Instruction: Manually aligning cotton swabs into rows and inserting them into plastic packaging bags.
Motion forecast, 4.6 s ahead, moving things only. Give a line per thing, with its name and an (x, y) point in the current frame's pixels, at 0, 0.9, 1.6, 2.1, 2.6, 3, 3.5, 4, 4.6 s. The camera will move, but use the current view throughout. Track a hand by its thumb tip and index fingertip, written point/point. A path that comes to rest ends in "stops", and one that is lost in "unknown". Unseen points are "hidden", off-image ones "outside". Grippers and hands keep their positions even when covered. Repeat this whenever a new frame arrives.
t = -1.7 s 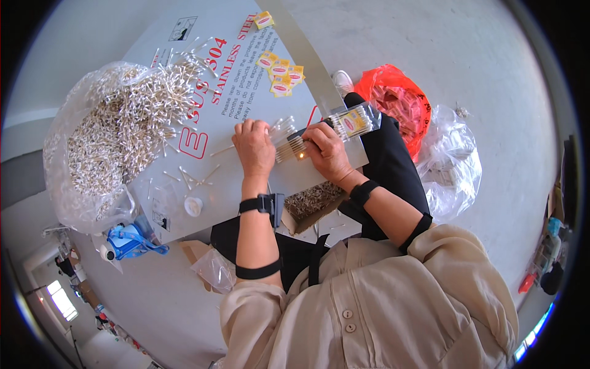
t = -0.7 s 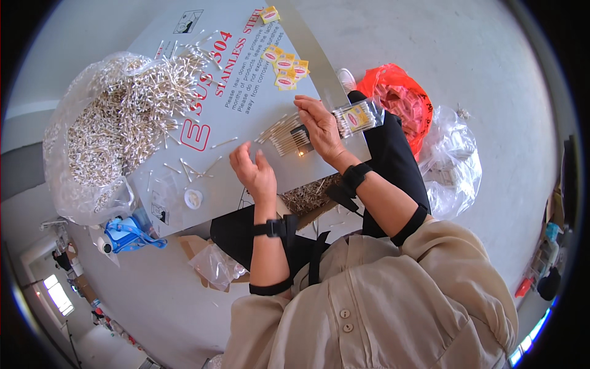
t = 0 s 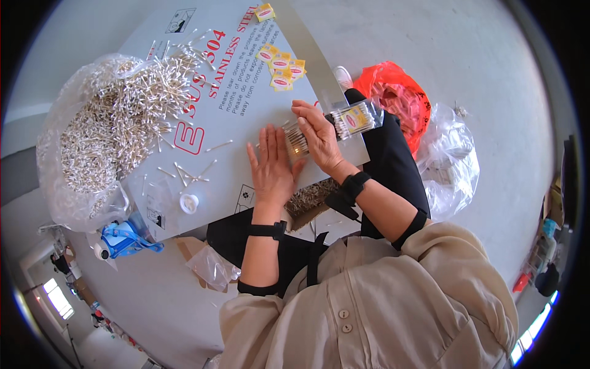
left hand: (300, 159)/(278, 130) (258, 130)/(252, 111) (261, 136)/(254, 118) (296, 157)/(269, 132) (306, 161)/(281, 133) (308, 167)/(278, 139) (308, 173)/(273, 143) unknown
right hand: (300, 118)/(294, 110) (292, 120)/(287, 109) (297, 123)/(292, 111) (310, 126)/(306, 117) (322, 150)/(318, 142) (314, 160)/(316, 155) (314, 155)/(318, 150) (317, 153)/(316, 149) (315, 153)/(315, 147)

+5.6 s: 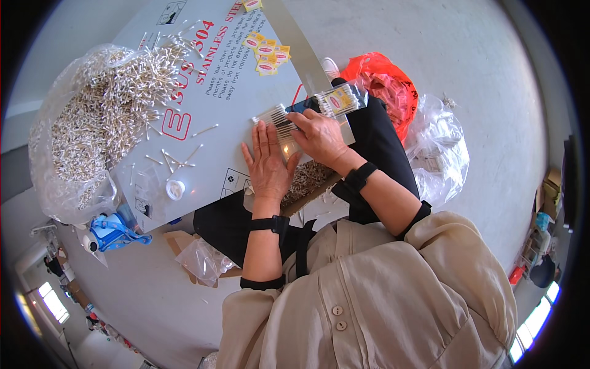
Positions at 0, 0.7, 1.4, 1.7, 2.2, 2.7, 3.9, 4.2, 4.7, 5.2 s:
row of cotton swabs: (276, 124) (275, 123) (282, 129) (287, 130) (275, 132) (290, 117) stops
small bunch of a few cotton swabs: hidden (269, 113) (265, 114) (253, 101) stops
right hand: (296, 131)/(293, 120) (292, 125)/(288, 115) (278, 106)/(278, 104) (264, 93)/(264, 91) (289, 121)/(283, 105) (297, 98)/(291, 88) (335, 122)/(336, 88) (333, 123)/(335, 87) (331, 125)/(333, 89) (330, 127)/(333, 90)

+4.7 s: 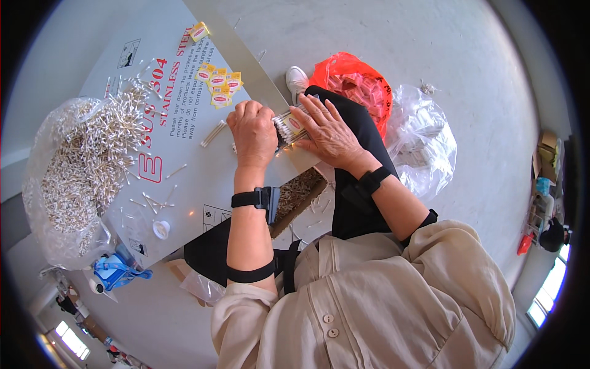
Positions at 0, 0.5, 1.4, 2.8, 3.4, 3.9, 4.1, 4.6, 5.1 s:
left hand: (269, 121)/(271, 117) (267, 119)/(268, 119) (230, 144)/(230, 143) (217, 140)/(214, 139) (247, 132)/(246, 131) (260, 126)/(263, 122) (267, 123)/(272, 118) (282, 139)/(262, 122) (271, 151)/(239, 129)
right hand: (297, 144)/(293, 107) (297, 147)/(293, 108) (300, 144)/(296, 109) (299, 143)/(297, 108) (298, 144)/(296, 108) (300, 145)/(297, 108) (302, 144)/(299, 104) (308, 126)/(312, 91) (298, 131)/(291, 103)

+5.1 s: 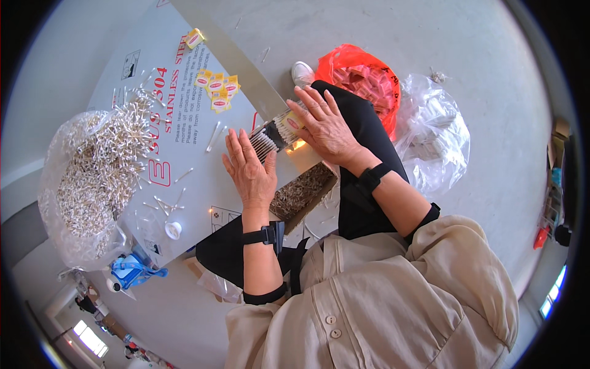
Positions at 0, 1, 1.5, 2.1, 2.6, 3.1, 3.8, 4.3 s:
row of cotton swabs: (259, 147) (264, 147) (266, 146) (268, 143) stops
clear swab packet with yellow label: (295, 123) (307, 112) stops
right hand: (300, 129)/(291, 102) (274, 158)/(256, 124) (285, 153)/(267, 136) (290, 152)/(270, 131) (294, 167)/(278, 138) (289, 153)/(281, 135) (284, 141)/(283, 136) (282, 141)/(284, 140)

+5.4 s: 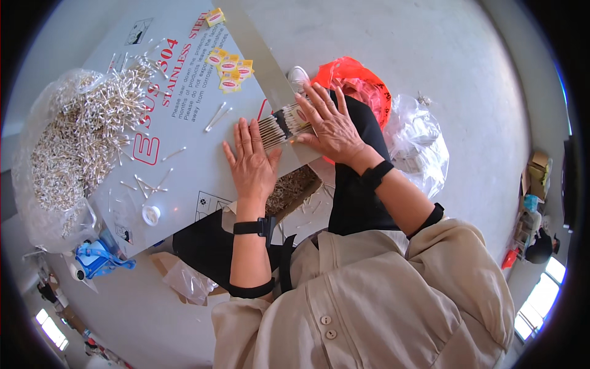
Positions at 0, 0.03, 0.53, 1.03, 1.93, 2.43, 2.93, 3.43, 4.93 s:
row of cotton swabs: (269, 132) (269, 132) (277, 127) stops
left hand: (279, 146)/(250, 121) (279, 146)/(251, 121) (291, 138)/(256, 116) (294, 141)/(263, 117) (281, 133)/(260, 113) (266, 117)/(265, 115) (266, 119)/(266, 117) (282, 136)/(253, 115) (260, 127)/(242, 110)

